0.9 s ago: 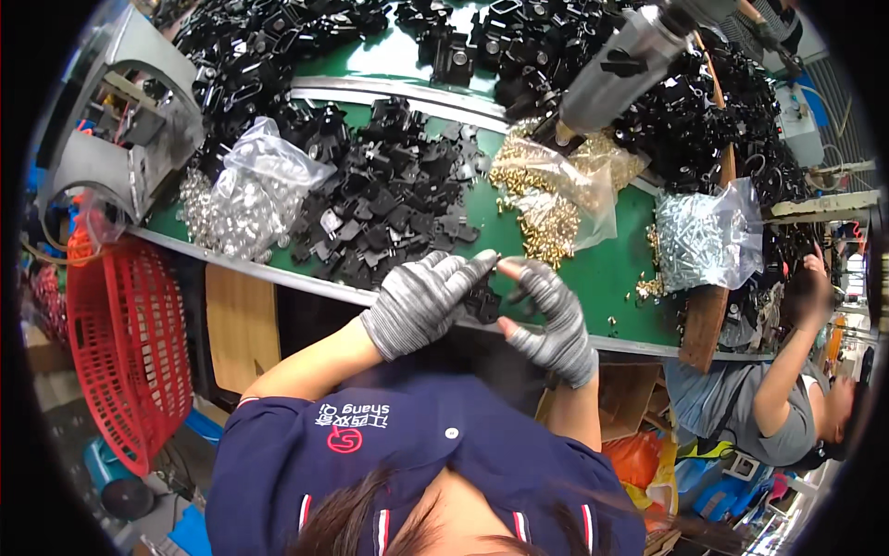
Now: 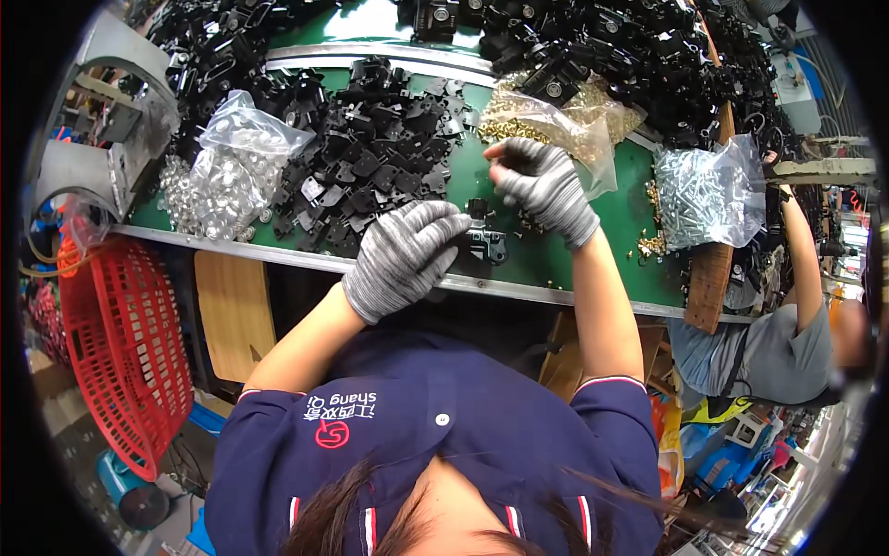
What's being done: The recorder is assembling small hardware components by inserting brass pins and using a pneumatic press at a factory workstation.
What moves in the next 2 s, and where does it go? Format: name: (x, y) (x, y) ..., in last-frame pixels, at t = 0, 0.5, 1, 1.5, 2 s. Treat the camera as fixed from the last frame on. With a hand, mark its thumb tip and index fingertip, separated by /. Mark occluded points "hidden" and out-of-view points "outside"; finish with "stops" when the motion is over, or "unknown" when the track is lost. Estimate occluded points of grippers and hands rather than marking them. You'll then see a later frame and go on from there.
left hand: (452, 255)/(463, 223) (473, 230)/(491, 212) (475, 251)/(487, 225) (479, 250)/(480, 230) (478, 251)/(483, 232)
right hand: (485, 177)/(483, 156) (506, 190)/(453, 161) (488, 219)/(461, 176) (488, 221)/(490, 209) (513, 260)/(514, 252)

